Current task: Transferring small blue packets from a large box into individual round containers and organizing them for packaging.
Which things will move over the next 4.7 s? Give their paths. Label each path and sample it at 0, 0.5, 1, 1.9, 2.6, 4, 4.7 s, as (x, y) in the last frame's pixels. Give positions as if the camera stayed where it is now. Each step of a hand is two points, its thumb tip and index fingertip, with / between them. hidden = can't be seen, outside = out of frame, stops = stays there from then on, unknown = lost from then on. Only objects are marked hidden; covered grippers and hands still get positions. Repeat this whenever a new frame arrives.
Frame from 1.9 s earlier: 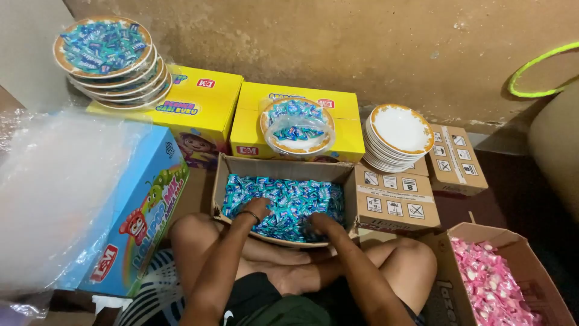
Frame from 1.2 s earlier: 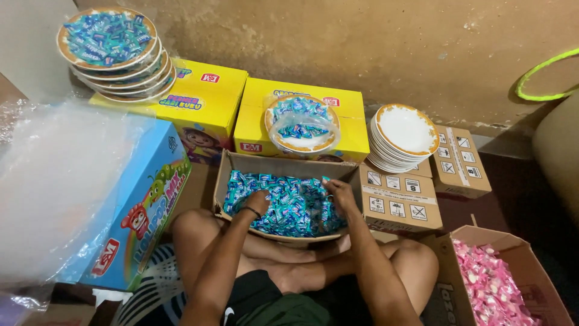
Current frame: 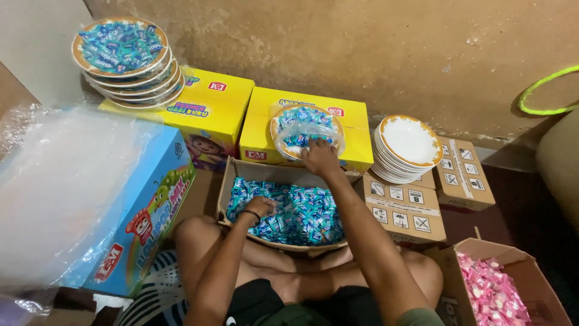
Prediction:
bunch of blue candy packets: hidden hidden hidden (260, 191) (275, 173) (306, 137) hidden
left hand: (273, 210)/(275, 204) (269, 222)/(276, 206) (273, 225)/(272, 227) (262, 186)/(263, 185) (274, 173)/(277, 166) (330, 141)/(307, 135) (265, 224)/(263, 207)
right hand: (305, 149)/(310, 141) (303, 148)/(310, 141) (307, 191)/(305, 182) (301, 220)/(308, 228) (302, 218)/(308, 227) (303, 222)/(307, 227) (305, 239)/(309, 234)

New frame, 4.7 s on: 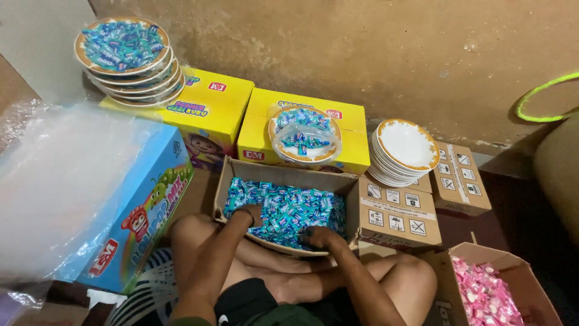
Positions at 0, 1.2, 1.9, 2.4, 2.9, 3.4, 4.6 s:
bunch of blue candy packets: hidden hidden (318, 205) (330, 200) (321, 164) (306, 140) hidden
left hand: (262, 222)/(260, 205) (261, 220)/(259, 223) (266, 193)/(269, 186) (265, 194)/(267, 189) (262, 199)/(268, 191) (261, 203)/(269, 199) (260, 205)/(270, 196)
right hand: (301, 239)/(306, 233) (309, 241)/(309, 239) (316, 206)/(315, 201) (326, 197)/(324, 193) (326, 156)/(319, 154) (299, 149)/(299, 143) (302, 196)/(305, 206)

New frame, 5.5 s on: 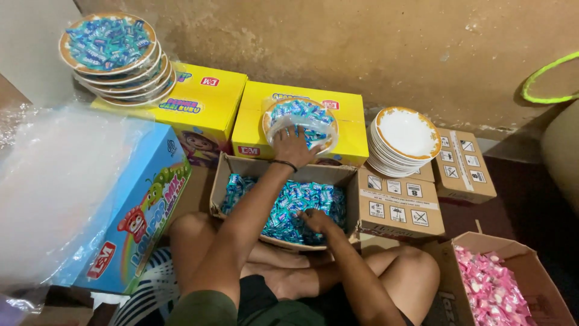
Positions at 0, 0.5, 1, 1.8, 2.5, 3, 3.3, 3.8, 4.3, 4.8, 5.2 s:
bunch of blue candy packets: hidden hidden hidden hidden (319, 201) (310, 213) (314, 169) (308, 142) hidden hidden hidden
left hand: (321, 145)/(299, 128) (320, 158)/(305, 137) (272, 235)/(262, 227) (263, 222)/(261, 224) (262, 208)/(263, 197) (266, 216)/(267, 205) (266, 216)/(268, 211) (268, 212)/(272, 208) (287, 163)/(292, 158) (322, 173)/(314, 154) (265, 230)/(257, 218)
right hand: (298, 210)/(304, 217) (300, 217)/(304, 220) (300, 243)/(300, 229) (310, 224)/(311, 227) (323, 190)/(319, 190) (311, 212)/(304, 213) (315, 167)/(306, 166) (305, 150)/(303, 142) (307, 215)/(305, 215) (306, 219)/(307, 215) (304, 244)/(303, 236)

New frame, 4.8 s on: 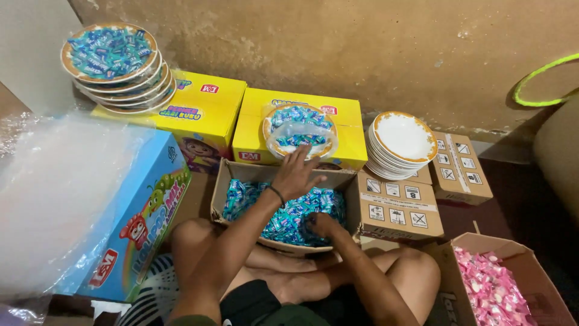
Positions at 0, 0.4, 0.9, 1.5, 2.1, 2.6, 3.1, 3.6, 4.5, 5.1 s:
bunch of blue candy packets: hidden hidden hidden hidden (317, 209) (313, 160) (313, 144) hidden hidden hidden
bunch of blue candy packets: hidden hidden hidden hidden (271, 206) (278, 215) (278, 211) (278, 196) (299, 142) hidden
left hand: (323, 177)/(315, 159) (266, 235)/(257, 224) (265, 238)/(264, 234) (266, 230)/(266, 230) (269, 211)/(274, 204) (274, 215)/(282, 212) (277, 209)/(279, 206) (275, 196)/(283, 188) (329, 145)/(309, 140) (273, 241)/(264, 232)
right hand: (306, 223)/(308, 220) (305, 248)/(304, 240) (310, 248)/(311, 244) (311, 229)/(309, 228) (317, 210)/(314, 204) (319, 158)/(312, 154) (299, 151)/(308, 146) (306, 191)/(302, 188) (305, 229)/(306, 231) (307, 248)/(310, 245)

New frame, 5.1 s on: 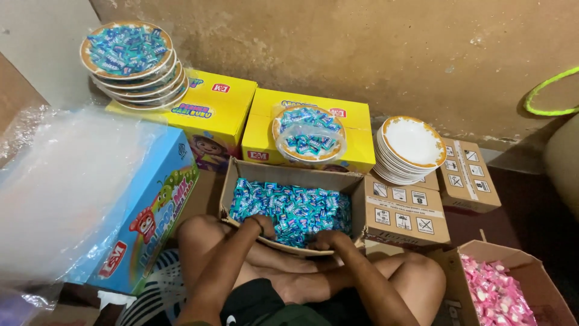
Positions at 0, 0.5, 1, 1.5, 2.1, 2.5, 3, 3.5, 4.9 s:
bunch of blue candy packets: hidden hidden (320, 216) (319, 217) (323, 210) (322, 198) (324, 152) hidden hidden
bunch of blue candy packets: hidden hidden hidden (272, 198) (270, 199) (262, 194) (258, 193) (262, 197) hidden
left hand: (277, 240)/(268, 231) (273, 233)/(270, 232) (275, 224)/(274, 227) (273, 195)/(278, 190) (269, 195)/(273, 191) (262, 189)/(266, 188) (256, 190)/(259, 189) (256, 189)/(260, 191) (283, 243)/(275, 234)
right hand: (311, 248)/(313, 245) (310, 239)/(310, 235) (319, 221)/(316, 213) (318, 220)/(314, 213) (322, 212)/(320, 205) (325, 193)/(320, 187) (326, 155)/(323, 144) (327, 213)/(318, 207) (311, 250)/(309, 242)

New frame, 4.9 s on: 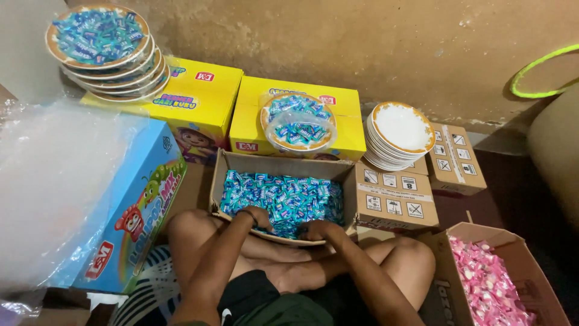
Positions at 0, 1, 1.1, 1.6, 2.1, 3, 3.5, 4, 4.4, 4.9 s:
bunch of blue candy packets: hidden hidden (308, 216) (325, 190) (319, 182) hidden hidden hidden hidden hidden
bunch of blue candy packets: hidden (262, 181) (258, 178) (255, 176) (253, 177) (254, 179) (262, 190) (295, 129) hidden hidden
left hand: (272, 231)/(265, 223) (264, 182)/(261, 180) (260, 176)/(258, 174) (254, 175)/(254, 169) (249, 174)/(256, 172) (255, 179)/(260, 176) (263, 194)/(266, 189) (298, 138)/(299, 125) (302, 166)/(301, 164) (272, 224)/(269, 209)
right hand: (300, 237)/(298, 230) (307, 226)/(304, 221) (308, 219)/(305, 213) (323, 189)/(327, 178) (314, 186)/(321, 174) (316, 155)/(306, 153) (306, 217)/(306, 217) (308, 220)/(308, 219) (307, 221)/(307, 219) (305, 227)/(304, 218)

